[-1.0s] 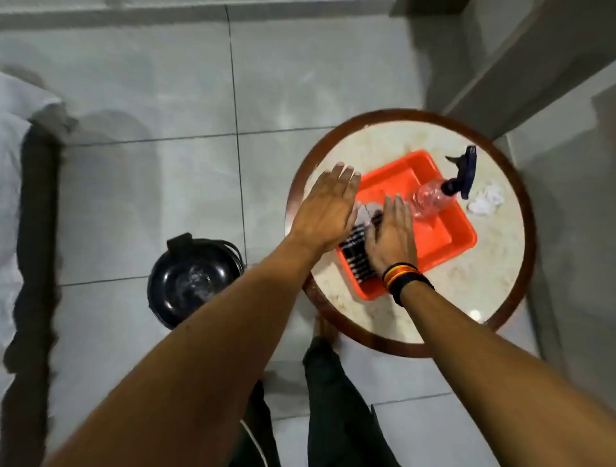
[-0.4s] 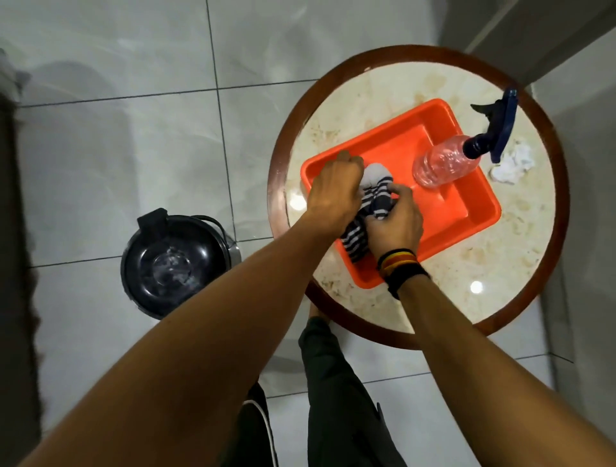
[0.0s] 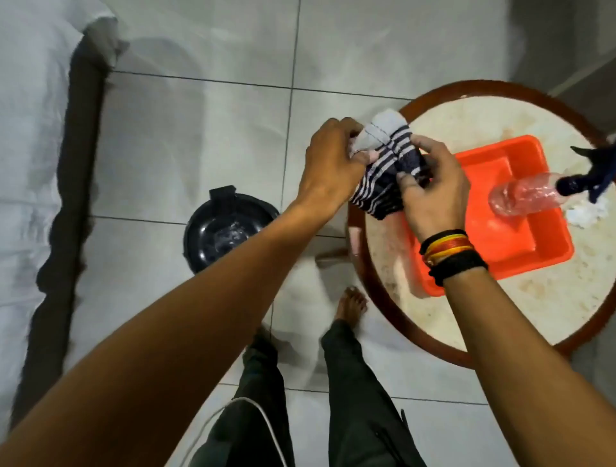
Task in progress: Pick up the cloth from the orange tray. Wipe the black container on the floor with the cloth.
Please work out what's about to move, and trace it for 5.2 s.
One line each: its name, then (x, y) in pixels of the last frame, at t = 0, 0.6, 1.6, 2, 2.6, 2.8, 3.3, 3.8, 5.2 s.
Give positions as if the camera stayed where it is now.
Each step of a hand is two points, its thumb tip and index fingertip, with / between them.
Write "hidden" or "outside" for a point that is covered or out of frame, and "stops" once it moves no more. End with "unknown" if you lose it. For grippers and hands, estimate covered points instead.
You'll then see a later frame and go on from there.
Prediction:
black and white striped cloth: (387, 166) (233, 241) (237, 220) (247, 235) (207, 205) (206, 209) (228, 200) (229, 215) (243, 201)
round black lidded container: (231, 231) (231, 231) (236, 237) (234, 238) (235, 236) (236, 236) (235, 236) (237, 235) (244, 224)
left hand: (372, 150)/(363, 134) (233, 258)/(229, 252) (254, 269)/(197, 246) (253, 270)/(196, 245) (253, 270)/(197, 245) (252, 270)/(197, 246) (252, 270)/(192, 244) (254, 271)/(199, 246) (214, 260)/(200, 201)
right hand: (404, 182)/(410, 143) (251, 228)/(235, 219) (235, 239)/(238, 214) (251, 257)/(248, 232) (204, 217)/(205, 204) (196, 227)/(206, 212) (216, 207)/(230, 184) (225, 233)/(226, 208) (250, 213)/(240, 192)

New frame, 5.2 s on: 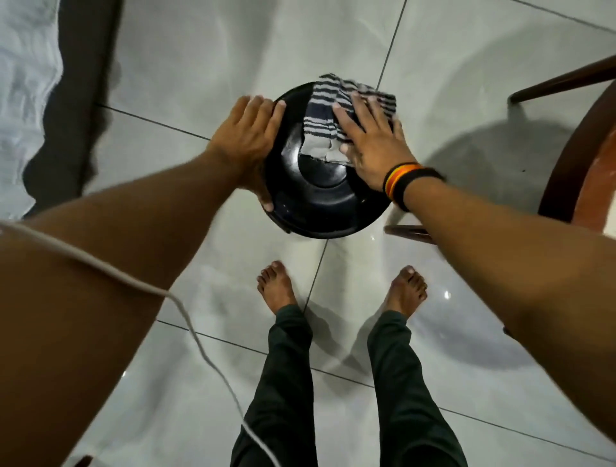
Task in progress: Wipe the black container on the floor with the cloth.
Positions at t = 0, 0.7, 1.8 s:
black and white striped cloth: (345, 119) (342, 196) (361, 198)
left hand: (277, 205)/(273, 107) (310, 231)/(271, 146) (362, 196)/(328, 183)
right hand: (346, 144)/(339, 104) (331, 234)/(339, 200) (356, 208)/(374, 218)

